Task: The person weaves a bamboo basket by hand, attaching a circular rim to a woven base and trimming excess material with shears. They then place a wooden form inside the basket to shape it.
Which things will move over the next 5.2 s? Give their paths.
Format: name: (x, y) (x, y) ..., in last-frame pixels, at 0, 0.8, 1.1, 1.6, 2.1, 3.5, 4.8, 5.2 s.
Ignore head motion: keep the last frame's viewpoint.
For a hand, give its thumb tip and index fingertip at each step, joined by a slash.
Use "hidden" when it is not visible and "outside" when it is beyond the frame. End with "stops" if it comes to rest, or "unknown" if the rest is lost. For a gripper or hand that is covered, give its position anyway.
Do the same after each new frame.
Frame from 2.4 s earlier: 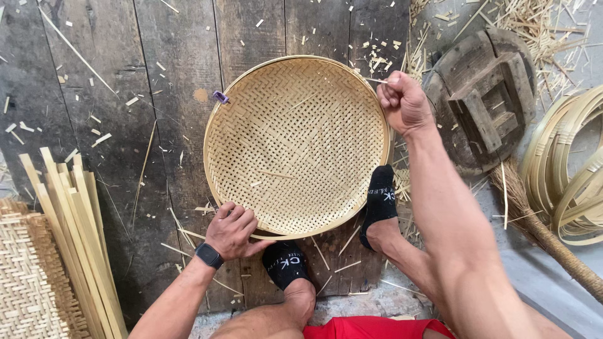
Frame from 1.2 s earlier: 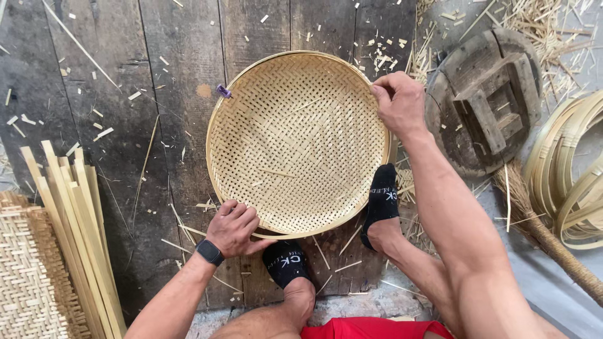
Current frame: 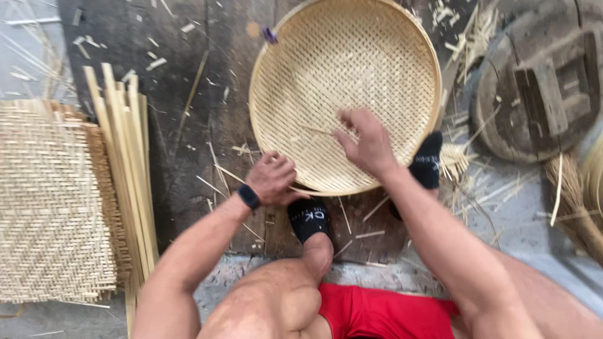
left hand: (306, 196)/(288, 173) (316, 201)/(297, 182) (315, 201)/(297, 181) (314, 202)/(296, 182) (313, 200)/(294, 183) (309, 187)/(300, 172) (305, 176)/(293, 165) (296, 183)/(280, 167)
right hand: (334, 133)/(340, 114) (292, 35)/(296, 34) (319, 12)/outside (323, 12)/(329, 19) (401, 26)/(414, 20) (354, 184)/(353, 179) (355, 180)/(354, 178) (365, 188)/(365, 174)

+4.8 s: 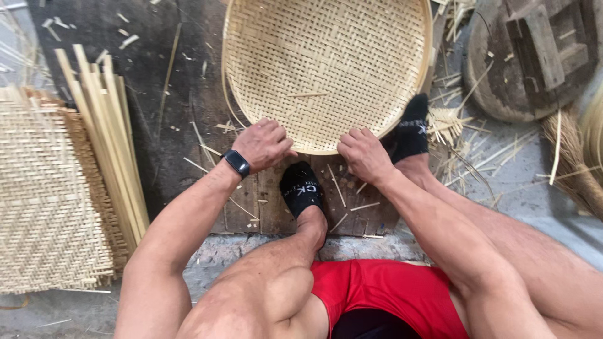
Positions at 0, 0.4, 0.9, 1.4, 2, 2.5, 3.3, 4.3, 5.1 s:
round woven bamboo basket: (328, 55) (329, 57) (332, 55) (335, 54) (334, 59) (330, 52) (330, 62) (331, 64) (337, 63)
bamboo rim hoop: (327, 57) (330, 60) (334, 58) (339, 58) (339, 64) (336, 57) (332, 65) (331, 66) (339, 66)
left hand: (296, 152)/(284, 142) (288, 160)/(270, 145) (287, 162)/(271, 147) (282, 164)/(276, 144) (278, 164)/(264, 142) (280, 164)/(265, 145) (272, 158)/(272, 146) (268, 149)/(273, 144) (280, 166)/(276, 145)
right hand: (348, 153)/(347, 151) (358, 160)/(357, 146) (307, 166)/(315, 161) (299, 166)/(305, 160) (296, 174)/(296, 154) (239, 45)/(222, 33) (328, 167)/(323, 161) (328, 163)/(333, 149) (303, 170)/(303, 152)

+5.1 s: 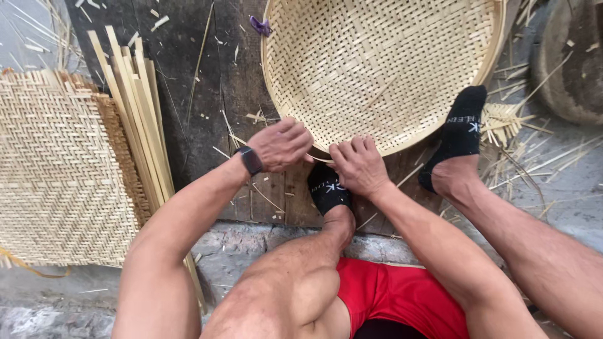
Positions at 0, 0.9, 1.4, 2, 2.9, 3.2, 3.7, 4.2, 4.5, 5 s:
round woven bamboo basket: (382, 49) (378, 51) (376, 51) (382, 41) (375, 42) (372, 44) (368, 55) stops
bamboo rim hoop: (382, 52) (378, 53) (376, 54) (382, 43) (375, 45) (372, 48) (361, 61) (438, 166) (477, 169) (600, 151)
left hand: (309, 158)/(306, 136) (299, 155)/(309, 136) (306, 158)/(301, 145) (312, 159)/(307, 144) (311, 159)/(303, 147) (316, 159)/(301, 146) (289, 115)/(249, 66) (262, 168)/(186, 156) (380, 161)/(389, 138) (475, 189)/(478, 154)
right hand: (333, 164)/(334, 145) (315, 161)/(325, 152) (314, 160)/(324, 157) (314, 161)/(324, 141) (334, 153)/(337, 113) (334, 169)/(335, 164) (339, 178)/(340, 174) outside (571, 182)/(576, 123) outside

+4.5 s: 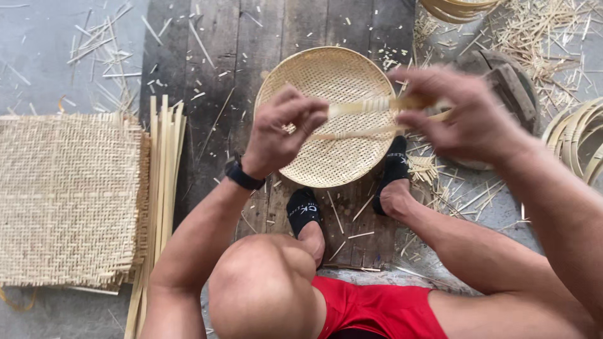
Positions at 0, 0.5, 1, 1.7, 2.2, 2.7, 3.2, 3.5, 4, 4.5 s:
bamboo rim hoop: (367, 117) (398, 88) (389, 100) (381, 145) (378, 151) (381, 149) (379, 152) (381, 147) (415, 99) (391, 129)
left hand: (323, 118)/(325, 104) (366, 121)/(367, 111) (389, 117)/(389, 89) (364, 166)/(364, 168) (362, 176)/(360, 179) (368, 173)/(367, 175) (370, 177)/(367, 178) (376, 167)/(382, 166) (323, 106)/(335, 105) (264, 151)/(253, 135)
right hand: (405, 116)/(398, 91) (408, 102)/(438, 58) (412, 121)/(404, 114) (397, 184)/(377, 145) (389, 192)/(373, 156) (396, 193)/(372, 151) (386, 188)/(379, 162) (387, 183)/(389, 161) (467, 91)/(477, 78) (428, 47)/(431, 49)

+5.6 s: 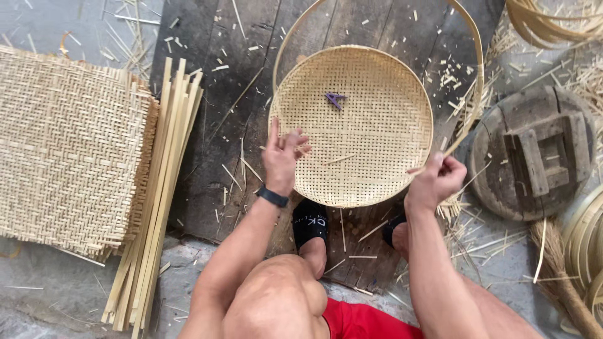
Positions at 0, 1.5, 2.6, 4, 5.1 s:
bamboo rim hoop: (378, 80) (407, 216) (402, 151) (352, 135) (354, 133)
left hand: (293, 134)/(276, 120) (375, 253)/(371, 256) (287, 109)/(288, 110) (303, 75)/(301, 71) (309, 75)/(307, 77)
right hand: (436, 153)/(442, 157) (395, 272)/(386, 231) (513, 104)/(507, 100) (427, 130)/(435, 121) (321, 69)/(319, 60)

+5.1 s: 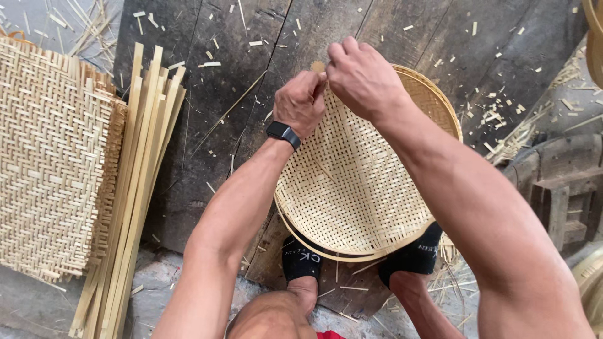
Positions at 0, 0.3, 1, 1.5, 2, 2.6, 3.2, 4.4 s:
round woven bamboo basket: (367, 158) (366, 164) (355, 152) (355, 150) (355, 150) (359, 149) (358, 156) (364, 158)
bamboo rim hoop: (367, 163) (365, 164) (352, 150) (353, 148) (353, 148) (358, 147) (356, 153) (362, 157)
left hand: (322, 82)/(320, 84) (316, 125)/(315, 101) (289, 235)/(283, 217) (297, 223)/(286, 213) (296, 222)/(281, 210) (291, 219)/(284, 207) (298, 220)/(290, 212) (296, 237)/(281, 214)
right hand: (340, 78)/(338, 66) (350, 248)/(354, 220) (350, 245)/(353, 241) (352, 243)/(351, 237) (351, 238)/(359, 230) (382, 234)/(375, 229) (346, 239)/(354, 232) (379, 86)/(409, 58)

